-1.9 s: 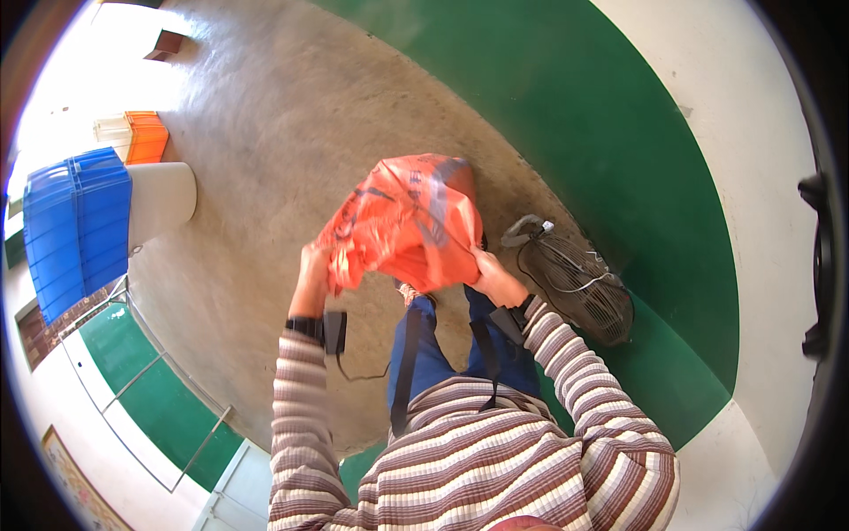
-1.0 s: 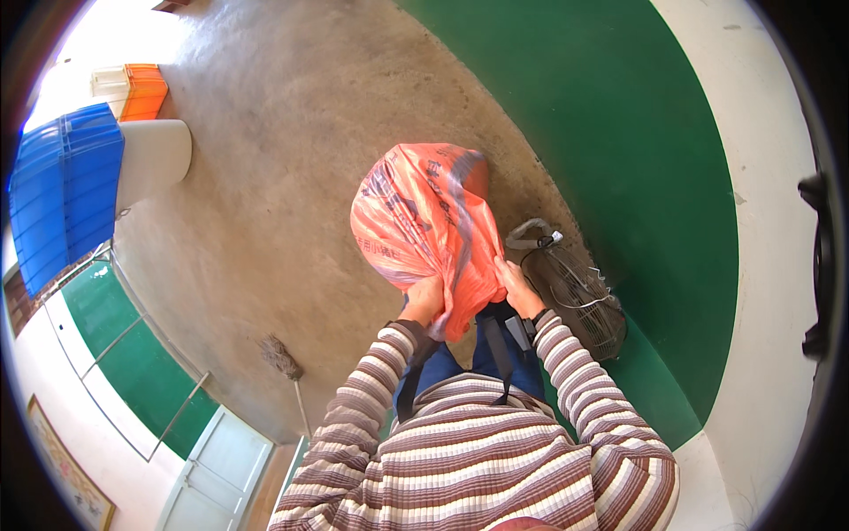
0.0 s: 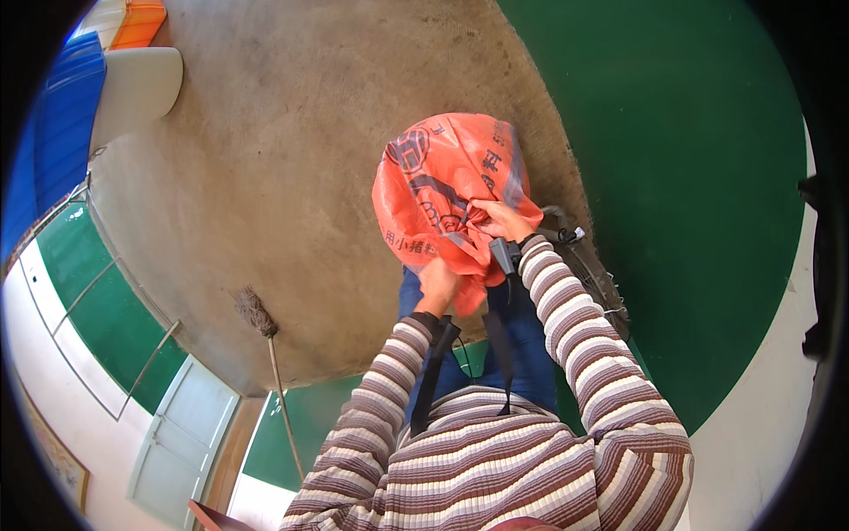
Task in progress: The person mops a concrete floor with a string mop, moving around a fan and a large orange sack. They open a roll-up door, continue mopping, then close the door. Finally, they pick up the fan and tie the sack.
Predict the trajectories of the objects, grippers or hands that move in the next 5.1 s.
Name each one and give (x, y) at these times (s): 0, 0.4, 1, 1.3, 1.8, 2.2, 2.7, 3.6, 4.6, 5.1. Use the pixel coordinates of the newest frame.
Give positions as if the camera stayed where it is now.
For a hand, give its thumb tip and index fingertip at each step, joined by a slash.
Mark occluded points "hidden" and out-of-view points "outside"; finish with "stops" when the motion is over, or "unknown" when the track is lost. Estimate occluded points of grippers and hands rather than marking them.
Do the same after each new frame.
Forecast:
orange woven sack: (451, 199) (449, 202) (391, 161) stops
left hand: (464, 266)/(456, 257) (427, 250)/(414, 242) (281, 309)/(288, 309) (257, 297)/(265, 296) (182, 255)/(192, 254) (164, 216)/(173, 218) (141, 163)/(151, 166) (98, 231)/(104, 227) (53, 184)/(58, 182) (45, 161)/(52, 157)
right hand: (474, 200)/(469, 208) (494, 239)/(498, 229) (361, 208)/(357, 197) (327, 194)/(326, 187) (232, 108)/(235, 106) (332, 134)/(332, 141) (271, 155)/(272, 152) (75, 142)/(78, 138) (75, 174)/(77, 171) (58, 201)/(64, 192)

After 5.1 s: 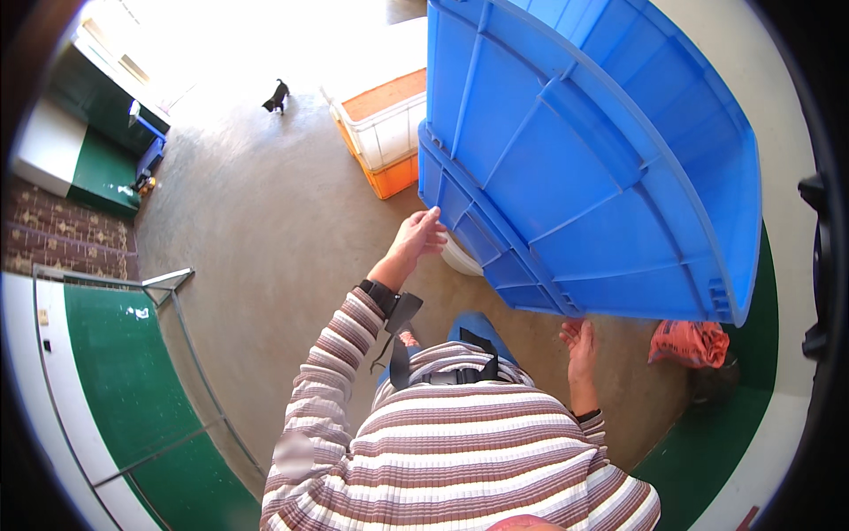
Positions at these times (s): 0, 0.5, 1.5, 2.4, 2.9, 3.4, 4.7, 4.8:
stack of blue plastic crates: (584, 166) (590, 181) (572, 146) (652, 179) (670, 165) (670, 157) (718, 179) (718, 181)
white plastic barrel: (459, 259) (459, 259) (461, 251) (528, 227) (547, 226) hidden (617, 208) (619, 211)
left hand: (437, 206)/(440, 216) (439, 155)/(442, 169) (452, 164)/(453, 173) (573, 142)/(569, 151) (571, 145)/(567, 159) (574, 154)/(566, 169) (661, 151)/(650, 160) (660, 151)/(649, 161)
right hand: (587, 322)/(577, 315) (586, 325)/(584, 313) (583, 339)/(579, 336) (652, 300)/(644, 304) (654, 302)/(647, 306) (639, 321)/(638, 324) (705, 279)/(695, 275) (705, 280)/(695, 276)

